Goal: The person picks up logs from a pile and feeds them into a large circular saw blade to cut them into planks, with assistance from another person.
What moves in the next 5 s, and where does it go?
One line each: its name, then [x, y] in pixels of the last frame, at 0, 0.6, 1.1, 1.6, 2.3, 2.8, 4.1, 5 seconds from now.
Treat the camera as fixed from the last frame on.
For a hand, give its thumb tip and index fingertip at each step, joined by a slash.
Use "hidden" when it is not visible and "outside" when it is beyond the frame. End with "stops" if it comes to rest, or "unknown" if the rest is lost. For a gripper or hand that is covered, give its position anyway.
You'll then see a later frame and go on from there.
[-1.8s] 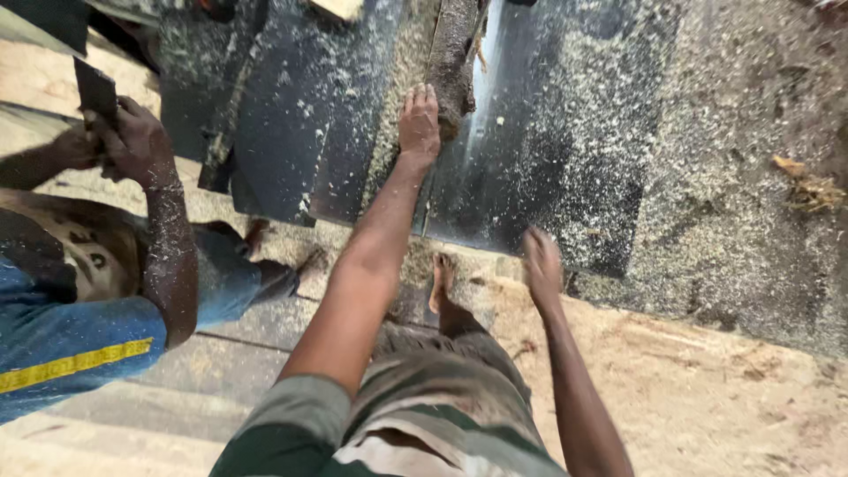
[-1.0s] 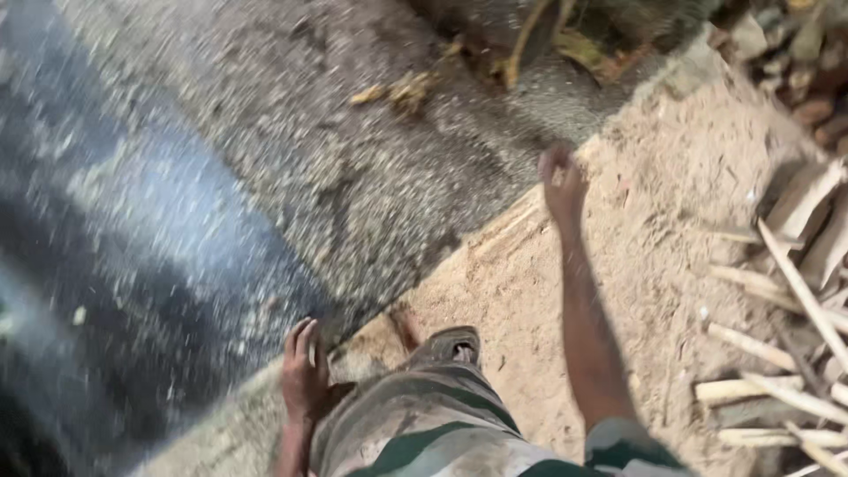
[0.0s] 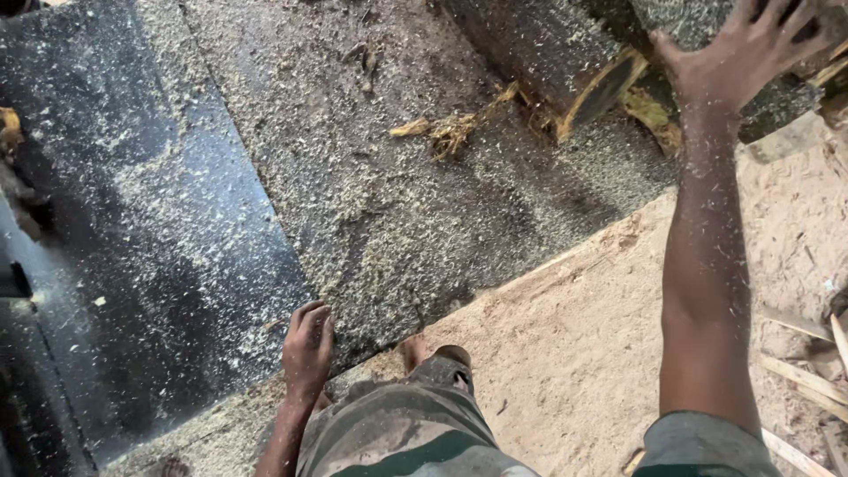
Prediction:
thick mossy log with orange spots: [548, 69] [428, 101] [395, 155] [400, 153] [340, 230] [267, 351] [205, 356] [183, 431]
slim log with a pale blue patch: hidden [608, 114] [492, 140] [529, 105] outside stops
wide dark bark slab: [709, 27] [544, 32] [493, 59] [549, 37] [549, 37] [549, 37] [549, 37] hidden
left hand: [332, 321]/[327, 312] [329, 174]/[291, 153] [385, 111]/[338, 88] [377, 329]/[352, 313] [436, 338]/[394, 320] [351, 443]/[383, 398] [272, 463]/[267, 446] outside
right hand: [662, 39]/outside [497, 161]/[507, 117] [472, 137]/[493, 73] [595, 214]/[601, 217] [490, 280]/[504, 259] [397, 404]/[404, 378] [275, 419]/[297, 381] outside

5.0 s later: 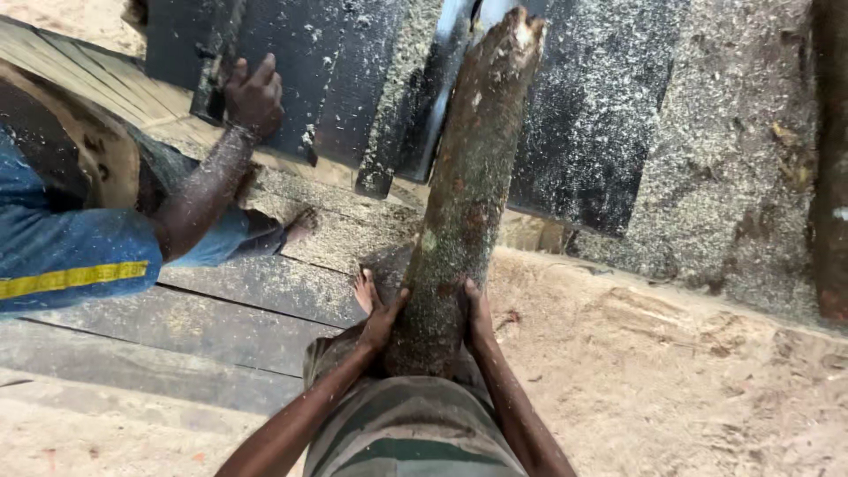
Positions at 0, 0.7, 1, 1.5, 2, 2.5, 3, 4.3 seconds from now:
thick mossy log with orange spots: [466, 192] [487, 150] [508, 112] [546, 19] [541, 9] [546, 8] outside outside
left hand: [407, 293]/[377, 267] [416, 252]/[416, 256] [435, 211]/[438, 233] [519, 145]/[462, 130] [540, 66]/[478, 62] [537, 105]/[466, 79] [548, 50]/[476, 36] [412, 273]/[397, 271]
right hand: [472, 282]/[449, 279] [487, 237]/[469, 233] [512, 196]/[498, 195] [553, 90]/[542, 101] [569, 16]/[547, 35] [562, 71]/[564, 76] [573, 21]/[565, 32] outside

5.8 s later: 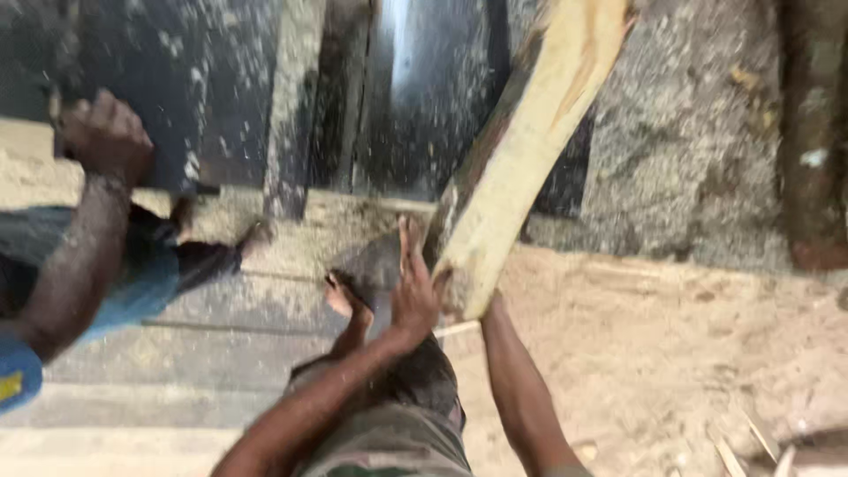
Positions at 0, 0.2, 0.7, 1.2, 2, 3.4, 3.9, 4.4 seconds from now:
thick mossy log with orange spots: [523, 152] [512, 157] [416, 200] [372, 226] [396, 112] [385, 5] outside outside
left hand: [451, 258]/[406, 219] [429, 263]/[401, 229] [374, 305]/[376, 297] [341, 366]/[328, 342] [399, 278]/[337, 220] [396, 109]/[339, 104] [379, 111]/[350, 100] [275, 227]/[280, 229]
right hand: [497, 239]/[457, 237] [493, 245]/[454, 242] [441, 299]/[441, 294] [393, 344]/[415, 320] [401, 216]/[432, 202] [402, 96]/[435, 84] outside [408, 8]/[421, 0]

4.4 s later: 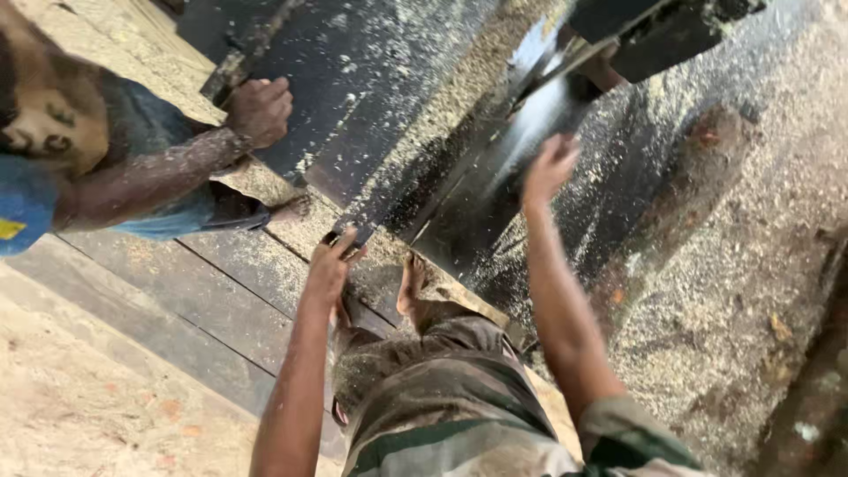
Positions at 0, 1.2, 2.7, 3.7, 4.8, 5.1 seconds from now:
thick mossy log with orange spots: [599, 69] [547, 210] [499, 150] [520, 127] [549, 122] [548, 122]
left hand: [352, 235]/[350, 235] [368, 317]/[353, 306] [424, 294]/[413, 217] [424, 249]/[441, 215] [466, 190]/[498, 160] [472, 189]/[495, 163]
right hand: [559, 133]/[569, 131] [489, 243]/[579, 242] [438, 205]/[504, 213] [472, 227]/[488, 222] [526, 170]/[539, 171] [519, 187]/[524, 182]

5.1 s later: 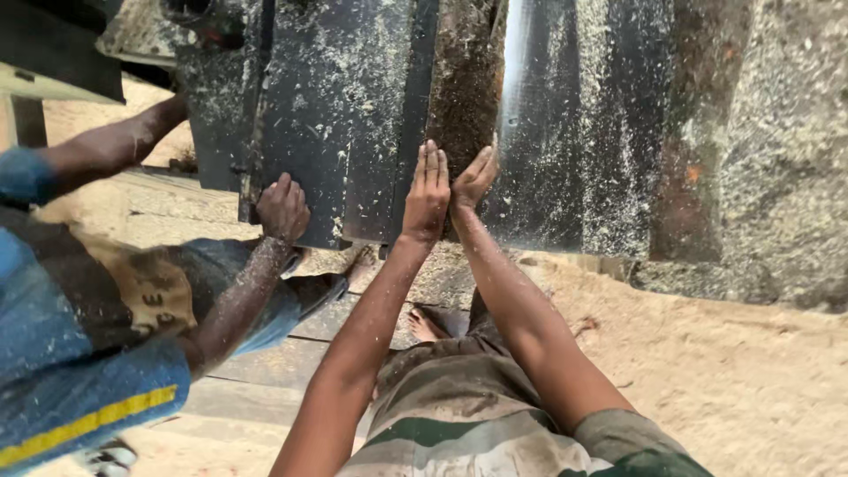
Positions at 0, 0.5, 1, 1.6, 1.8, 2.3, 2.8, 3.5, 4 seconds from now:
thick mossy log with orange spots: [466, 82] [464, 80] [470, 67] [493, 55] hidden hidden hidden hidden hidden
half log with orange-spotted bark: [696, 126] [696, 126] [689, 123] [700, 137] [654, 167] [470, 286] [447, 230] [465, 148] [472, 108]
left hand: [433, 183]/[437, 150] [429, 156]/[436, 124] [424, 121]/[446, 86] [501, 178]/[499, 157] [520, 270]/[510, 257] [462, 409]/[449, 380] [448, 336]/[449, 331] [476, 241]/[479, 259] [494, 171]/[496, 194]
right hand: [485, 151]/[492, 141] [484, 127]/[493, 115] [648, 224]/[713, 208] [612, 237]/[689, 222] [557, 267]/[631, 257] [470, 448]/[491, 375] [452, 375]/[474, 311] [485, 267]/[502, 212] [508, 192]/[510, 146]

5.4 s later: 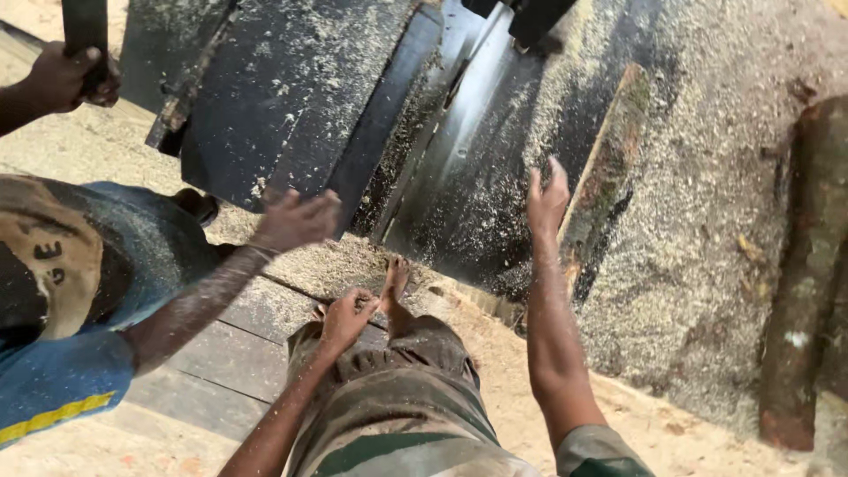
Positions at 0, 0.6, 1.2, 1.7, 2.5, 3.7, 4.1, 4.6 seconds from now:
half log with orange-spotted bark: hidden [472, 193] [406, 173] [436, 112] hidden hidden hidden hidden
narrow bark slab with pale cut edge: [603, 186] [603, 186] [603, 186] [603, 186] [430, 280] [434, 140] [463, 99] [457, 71]
left hand: [377, 302]/[368, 297] [376, 316]/[381, 315] [344, 264]/[345, 270] [417, 168]/[419, 196] [360, 335]/[357, 324] [380, 224]/[373, 225] [426, 141]/[426, 163] [409, 203]/[396, 182]
right hand: [535, 169]/[553, 155] [395, 297]/[442, 272] [366, 311]/[393, 246] [425, 218]/[449, 169] [372, 334]/[410, 301] [391, 253]/[399, 228] [439, 194]/[465, 173] [458, 301]/[474, 281]

